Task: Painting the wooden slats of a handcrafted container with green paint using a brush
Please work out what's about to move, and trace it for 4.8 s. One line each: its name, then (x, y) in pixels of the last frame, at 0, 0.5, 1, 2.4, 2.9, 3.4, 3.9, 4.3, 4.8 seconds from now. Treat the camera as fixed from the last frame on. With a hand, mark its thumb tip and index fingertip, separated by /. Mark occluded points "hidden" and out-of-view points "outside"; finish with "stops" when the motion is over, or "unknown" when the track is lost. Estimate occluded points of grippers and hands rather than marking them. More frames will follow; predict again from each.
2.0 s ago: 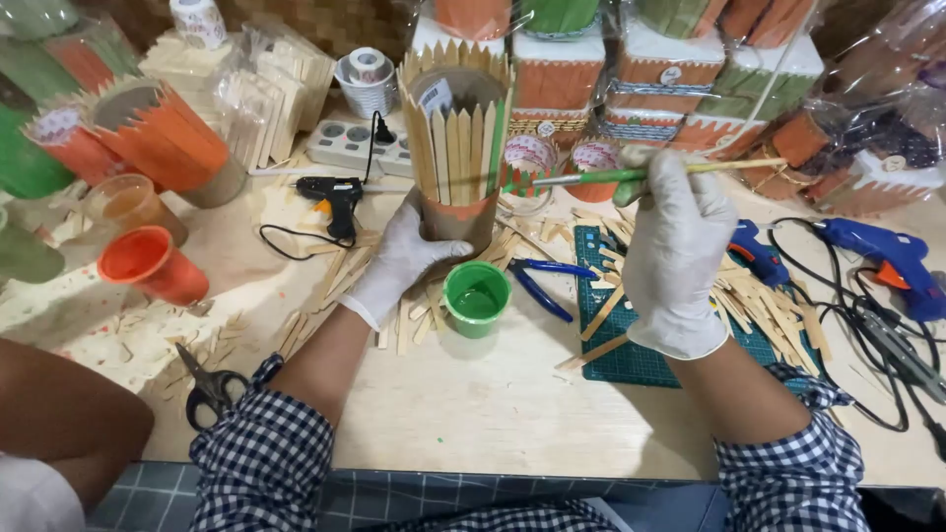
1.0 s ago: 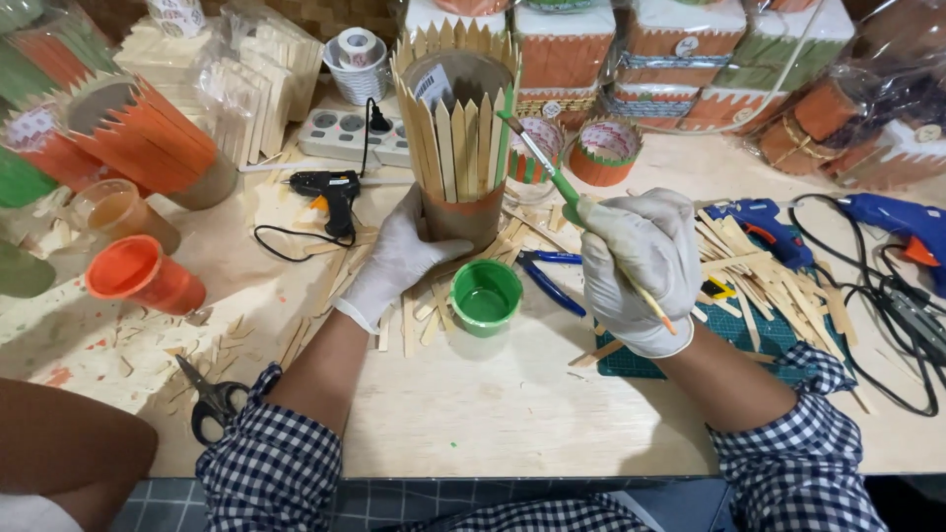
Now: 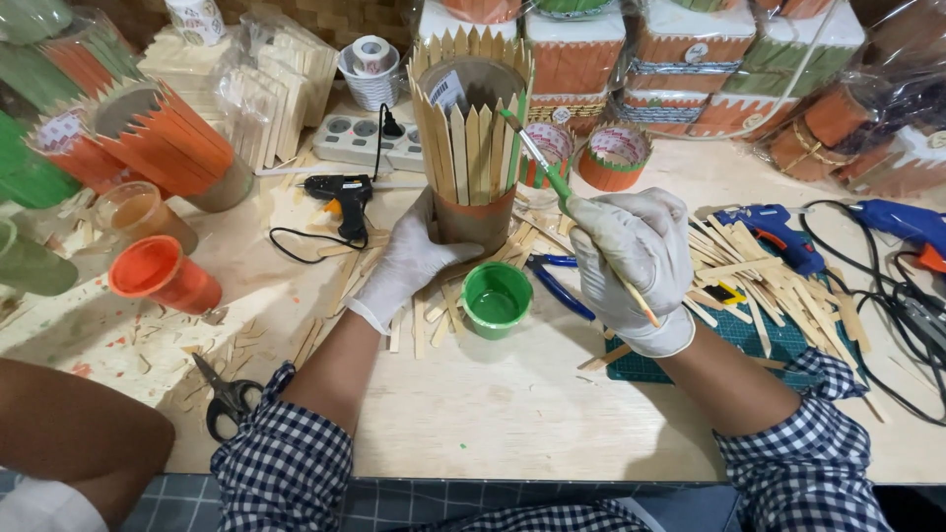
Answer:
green-handled paintbrush: (572, 207) (575, 215) (578, 201) (583, 215) (579, 232) (583, 231) (577, 220) (581, 245) (581, 218)
right hand: (570, 220)/(568, 206) (574, 219)/(571, 219) (573, 207)/(573, 198) (615, 199)/(577, 204) (573, 213)/(569, 230) (579, 219)/(574, 223) (567, 213)/(571, 212) (569, 227)/(556, 231) (576, 217)/(572, 209)

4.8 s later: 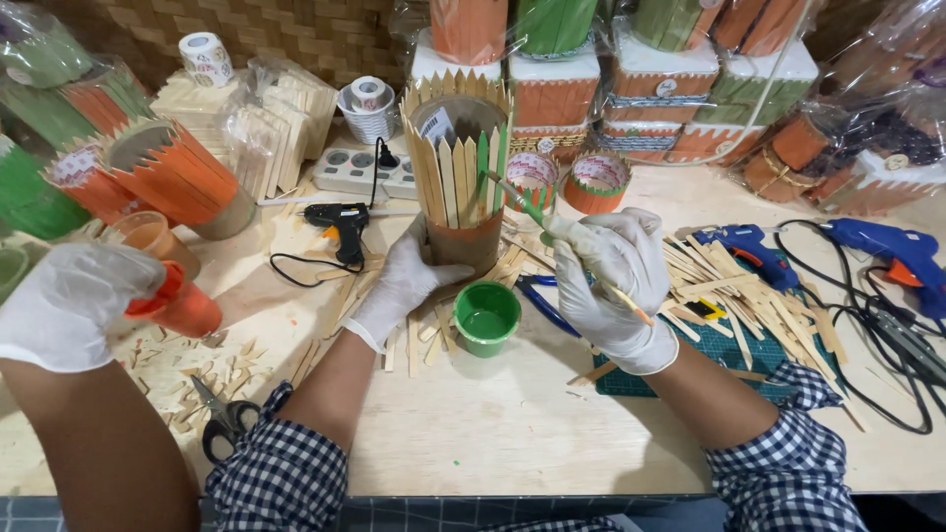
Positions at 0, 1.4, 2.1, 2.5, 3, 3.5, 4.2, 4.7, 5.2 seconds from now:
green-handled paintbrush: (562, 241) (559, 246) (563, 261) (563, 238) (564, 244) (567, 256) (567, 255) (565, 269) (568, 273)
right hand: (557, 240)/(553, 232) (557, 238)/(552, 238) (548, 251)/(553, 253) (566, 234)/(563, 230) (556, 235)/(558, 241) (561, 241)/(559, 243) (557, 247)/(552, 240) (551, 262)/(551, 255) (550, 263)/(545, 248)

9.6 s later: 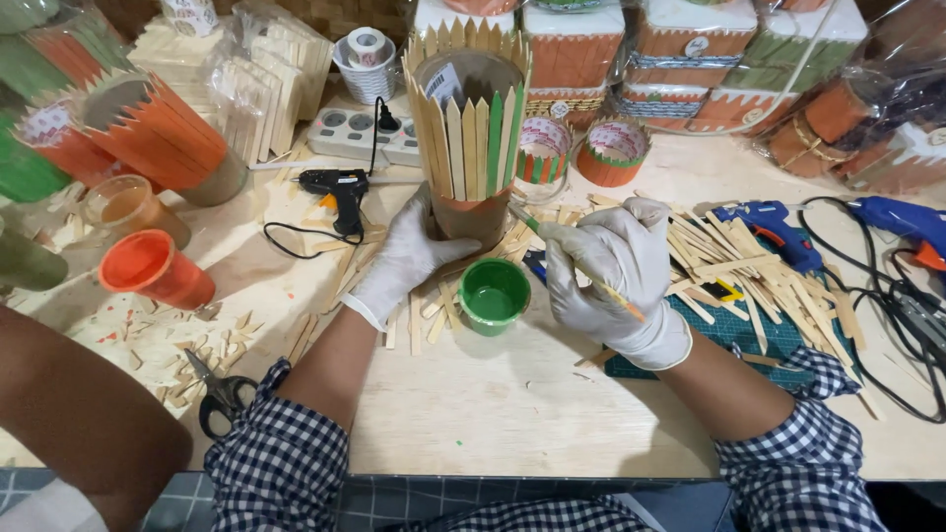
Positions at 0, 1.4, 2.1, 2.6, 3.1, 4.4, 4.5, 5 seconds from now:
right hand: (557, 236)/(551, 241) (539, 241)/(533, 245) (546, 243)/(540, 258) (545, 248)/(554, 238) (538, 253)/(541, 244) (579, 251)/(574, 236) (578, 240)/(571, 229) (566, 233)/(556, 230)

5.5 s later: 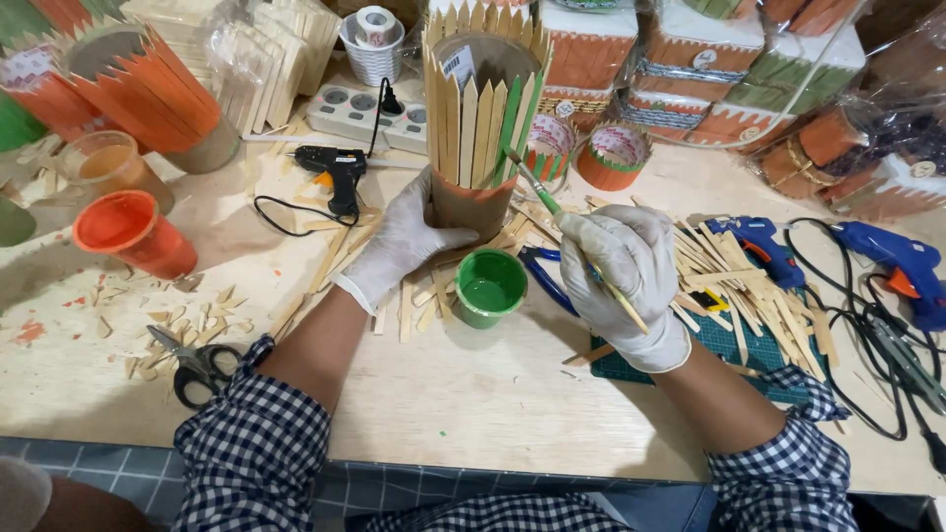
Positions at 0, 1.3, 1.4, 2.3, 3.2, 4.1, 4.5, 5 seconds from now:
green-handled paintbrush: (573, 232) (568, 239) (569, 243) (643, 265) (538, 242) (570, 226) (617, 203) (600, 199)
right hand: (569, 228)/(564, 226) (566, 237)/(558, 234) (566, 241)/(558, 232) (613, 262)/(605, 255) (525, 256)/(510, 251) (561, 212)/(549, 229) (600, 197)/(579, 215) (606, 177)/(591, 181)

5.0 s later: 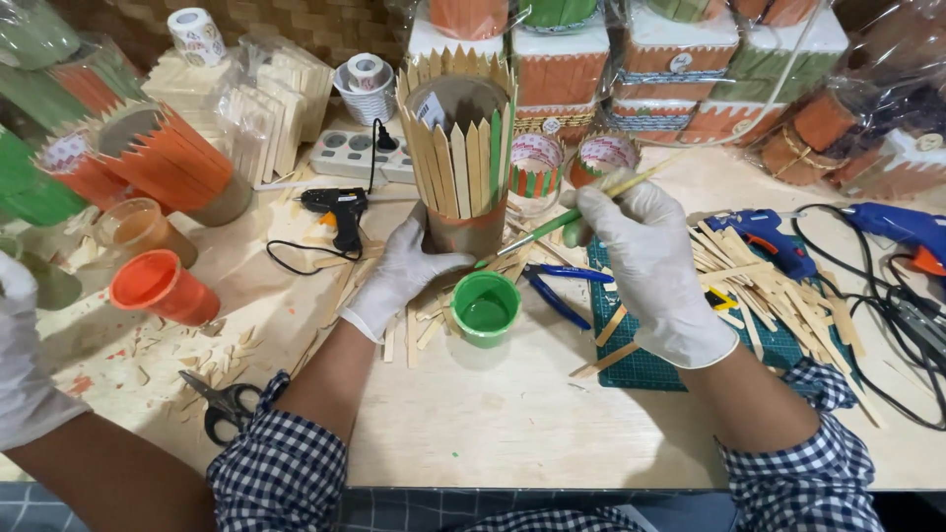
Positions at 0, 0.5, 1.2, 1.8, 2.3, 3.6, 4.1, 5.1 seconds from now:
green-handled paintbrush: (573, 214) (565, 229) (586, 238) (574, 230) (570, 225) (567, 222) (577, 214) (578, 237)
left hand: (489, 264)/(456, 229) (491, 260)/(455, 227) (496, 257)/(459, 208) (498, 255)/(460, 219) (499, 250)/(461, 216) (502, 253)/(448, 194) (500, 257)/(460, 201) (495, 254)/(458, 226)
right hand: (576, 194)/(562, 198) (578, 208)/(552, 223) (581, 232)/(580, 214) (570, 230)/(570, 204) (560, 222)/(562, 201) (560, 211)/(559, 195) (572, 212)/(566, 193) (566, 212)/(560, 212)

